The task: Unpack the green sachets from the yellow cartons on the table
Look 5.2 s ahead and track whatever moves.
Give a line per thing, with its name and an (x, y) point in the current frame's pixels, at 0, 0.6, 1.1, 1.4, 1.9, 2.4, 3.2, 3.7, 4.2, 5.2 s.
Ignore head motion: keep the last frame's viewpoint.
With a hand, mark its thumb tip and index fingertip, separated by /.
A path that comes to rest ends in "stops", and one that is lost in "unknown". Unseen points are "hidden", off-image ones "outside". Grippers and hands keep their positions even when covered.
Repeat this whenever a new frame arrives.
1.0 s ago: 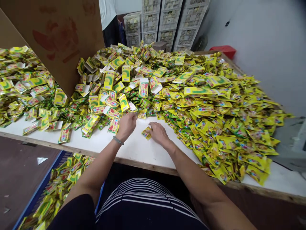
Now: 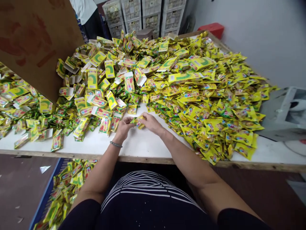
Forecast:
yellow carton: (105, 125) (105, 125) (105, 125) (105, 125) (105, 125) (104, 121) (130, 131) (136, 133) (134, 133) (127, 126)
bunch of yellow and green sachets: (139, 121) (138, 121) (140, 123) (139, 127) (138, 128) (141, 119) (143, 120) (144, 123) (139, 121) hidden
left hand: (137, 125)/(133, 119) (137, 123)/(135, 123) (138, 127)/(138, 126) (138, 126)/(135, 129) (136, 131)/(133, 132) (113, 120)/(105, 115) (133, 131)/(129, 128) (140, 131)/(140, 128) (140, 130)/(139, 128) (128, 120)/(121, 116)
right hand: (139, 119)/(141, 119) (139, 117)/(142, 118) (140, 118)/(143, 119) (139, 122)/(138, 123) (134, 128)/(136, 127) (137, 118)/(140, 117) (139, 119)/(141, 119) (140, 124)/(141, 121) (136, 121)/(138, 122) (132, 122)/(132, 118)

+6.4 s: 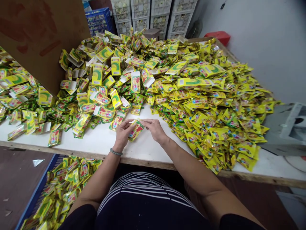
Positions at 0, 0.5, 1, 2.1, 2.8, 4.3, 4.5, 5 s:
yellow carton: (116, 123) (116, 123) (116, 123) (116, 123) (116, 123) (116, 123) (116, 123) (122, 127)
bunch of yellow and green sachets: hidden hidden (135, 110) (138, 129) (137, 128) (136, 124) (137, 125) (140, 122)
left hand: (136, 124)/(134, 120) (132, 124)/(130, 121) (89, 148)/(86, 143) (138, 123)/(138, 120) (135, 121)/(132, 121) (138, 126)/(129, 122) (138, 126)/(130, 123) (125, 122)/(116, 119)
right hand: (139, 120)/(136, 121) (135, 128)/(130, 121) (136, 109)/(139, 106) (139, 121)/(142, 125) (136, 127)/(139, 121) (137, 121)/(140, 118) (134, 124)/(134, 124) (139, 119)/(141, 119)

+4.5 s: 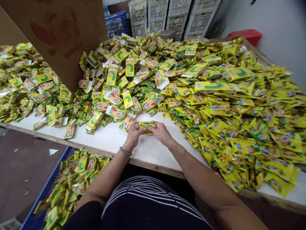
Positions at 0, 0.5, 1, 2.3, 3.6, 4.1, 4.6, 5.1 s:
yellow carton: (126, 123) (132, 127) (137, 131) (146, 138) (142, 150) (142, 151) (140, 150) (138, 151)
bunch of yellow and green sachets: (148, 127) (151, 124) (153, 120) (156, 133) (144, 138) (143, 137) hidden hidden
left hand: (149, 128)/(140, 124) (135, 123)/(126, 118) (137, 135)/(136, 123) (145, 142)/(149, 128) (145, 146)/(144, 140) (146, 147)/(146, 142) (143, 145)/(143, 141) (138, 144)/(136, 141)
right hand: (144, 126)/(145, 125) (150, 121)/(151, 121) (152, 117)/(153, 117) (158, 131)/(158, 132) (143, 137)/(143, 138) (142, 137)/(144, 137) (139, 139)/(140, 142) (139, 142)/(140, 144)

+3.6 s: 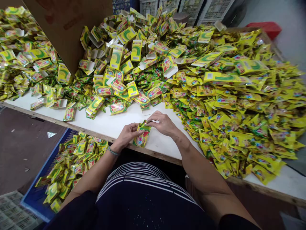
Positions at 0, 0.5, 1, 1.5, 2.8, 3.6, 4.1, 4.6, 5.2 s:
bunch of yellow and green sachets: hidden hidden hidden hidden hidden (152, 108) (152, 110) (162, 108) (149, 118)
left hand: (145, 132)/(145, 127) (147, 133)/(147, 129) (143, 131)/(143, 128) (139, 130)/(136, 127) (141, 129)/(138, 121) (133, 108)/(130, 109) (143, 109)/(144, 109) (141, 108)/(144, 108) (150, 112)/(148, 117)
right hand: (144, 124)/(144, 125) (143, 124)/(145, 124) (139, 126)/(140, 129) (140, 129)/(139, 131) (146, 116)/(141, 115) (163, 104)/(161, 105) (153, 114)/(152, 111) (161, 108)/(160, 106) (152, 118)/(150, 115)

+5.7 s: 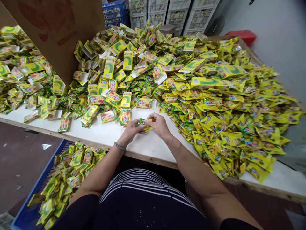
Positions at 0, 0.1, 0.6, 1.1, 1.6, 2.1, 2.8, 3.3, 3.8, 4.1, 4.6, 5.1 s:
yellow carton: (126, 116) (126, 116) (126, 116) (127, 113) (138, 128) (140, 132) (141, 132) (140, 130) (141, 130) (140, 133) (136, 128) (136, 126)
bunch of yellow and green sachets: (145, 124) (146, 123) (144, 124) (149, 117) (152, 113) (151, 121) (146, 121) (144, 120) (144, 120) hidden hidden hidden
left hand: (148, 126)/(145, 124) (148, 125)/(146, 123) (144, 121)/(139, 121) (134, 114)/(126, 111) (142, 125)/(138, 121) (145, 128)/(140, 125) (146, 127)/(144, 124) (144, 125)/(143, 121) (145, 126)/(144, 120) (145, 126)/(143, 122) (140, 121)/(136, 117) (136, 117)/(134, 116)
right hand: (143, 119)/(148, 120) (144, 118)/(149, 118) (142, 119)/(142, 121) (147, 115)/(148, 115) (151, 112)/(150, 110) (149, 123)/(147, 121) (146, 122)/(142, 118) (146, 119)/(145, 120) (145, 120)/(147, 120) (142, 124)/(141, 120) (138, 122)/(141, 125) (142, 120)/(138, 117)

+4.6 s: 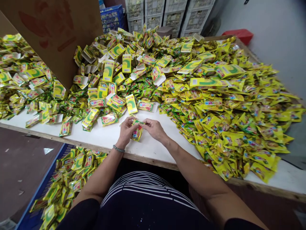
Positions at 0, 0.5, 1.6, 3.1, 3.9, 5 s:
small yellow sachet: hidden hidden hidden (149, 115) (149, 116) (157, 114)
left hand: (140, 123)/(136, 119) (136, 120)/(134, 118) (136, 122)/(133, 119) (138, 127)/(130, 119) (134, 122)/(130, 115) (140, 127)/(137, 121)
right hand: (139, 124)/(141, 127) (142, 123)/(138, 119) (140, 127)/(137, 122) (156, 116)/(156, 117) (152, 121)/(152, 119) (154, 115)/(156, 112)

